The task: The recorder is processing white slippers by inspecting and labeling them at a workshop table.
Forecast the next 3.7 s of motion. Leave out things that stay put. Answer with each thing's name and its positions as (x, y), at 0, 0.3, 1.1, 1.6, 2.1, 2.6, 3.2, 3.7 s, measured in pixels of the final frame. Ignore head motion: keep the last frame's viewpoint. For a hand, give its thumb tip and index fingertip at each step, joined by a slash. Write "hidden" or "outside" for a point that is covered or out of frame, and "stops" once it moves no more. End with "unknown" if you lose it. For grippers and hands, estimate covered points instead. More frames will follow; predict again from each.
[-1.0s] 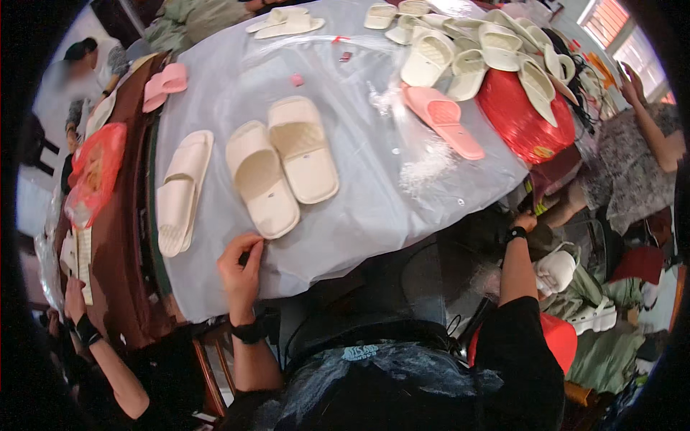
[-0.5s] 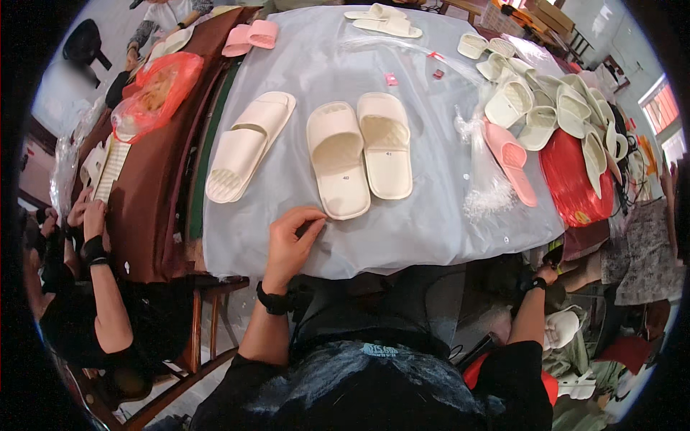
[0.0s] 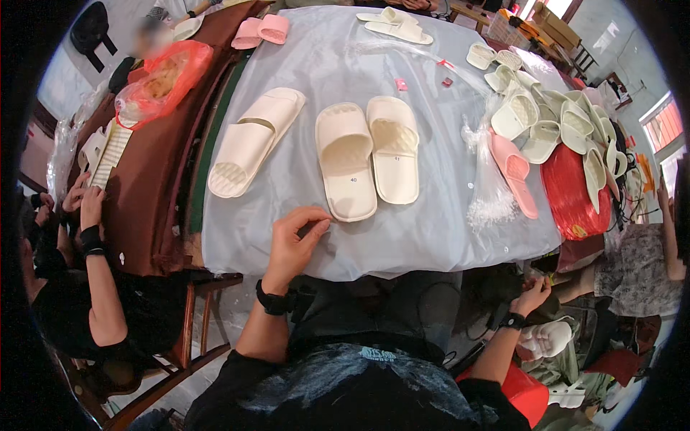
black wrist camera with strap: (511, 319) (510, 323) (446, 161) (441, 172) (417, 186) (428, 226) (448, 213) (448, 144)
left hand: (325, 224)/(326, 218) (327, 223)/(329, 217) (436, 147)/(430, 134) (431, 170)/(431, 160) (416, 150)/(429, 136) (413, 149)/(418, 149) (427, 159)/(427, 174) (411, 130)/(412, 153)
right hand: (543, 276)/(546, 275) (555, 241)/(556, 231) (452, 63)/(447, 62) (410, 101)/(413, 98) (360, 130)/(364, 122) (331, 246)/(327, 227) (351, 203)/(342, 183) (437, 17)/(425, 30)

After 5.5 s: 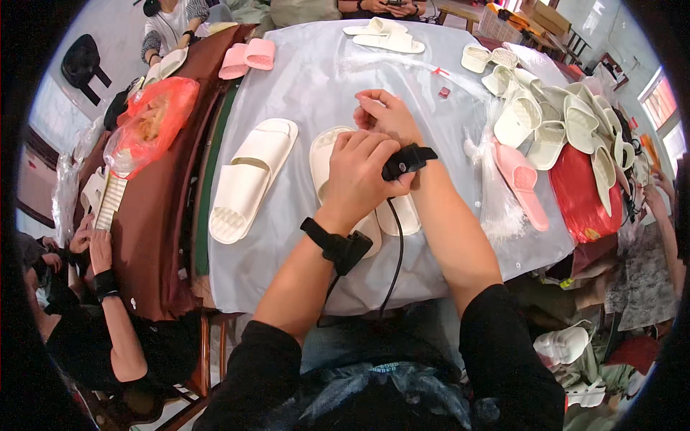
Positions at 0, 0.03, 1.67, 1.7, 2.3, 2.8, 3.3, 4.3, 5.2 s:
black wrist camera with strap: (405, 163) (405, 163) (414, 159) (414, 159) (410, 131) (414, 130) (384, 135) (404, 165) (404, 150)
left hand: (403, 172)/(395, 151) (402, 173)/(395, 151) (382, 162)/(382, 156) (381, 161)/(380, 156) (370, 145)/(363, 147) (384, 145)/(383, 124) (362, 135)/(352, 134) (370, 142)/(364, 142) (373, 146)/(368, 140)
right hand: (362, 97)/(359, 98) (364, 96)/(360, 98) (373, 147)/(379, 139) (373, 146)/(379, 138) (362, 124)/(368, 117) (369, 108)/(371, 105) (362, 107)/(349, 102) (376, 148)/(382, 110) (418, 147)/(419, 130)

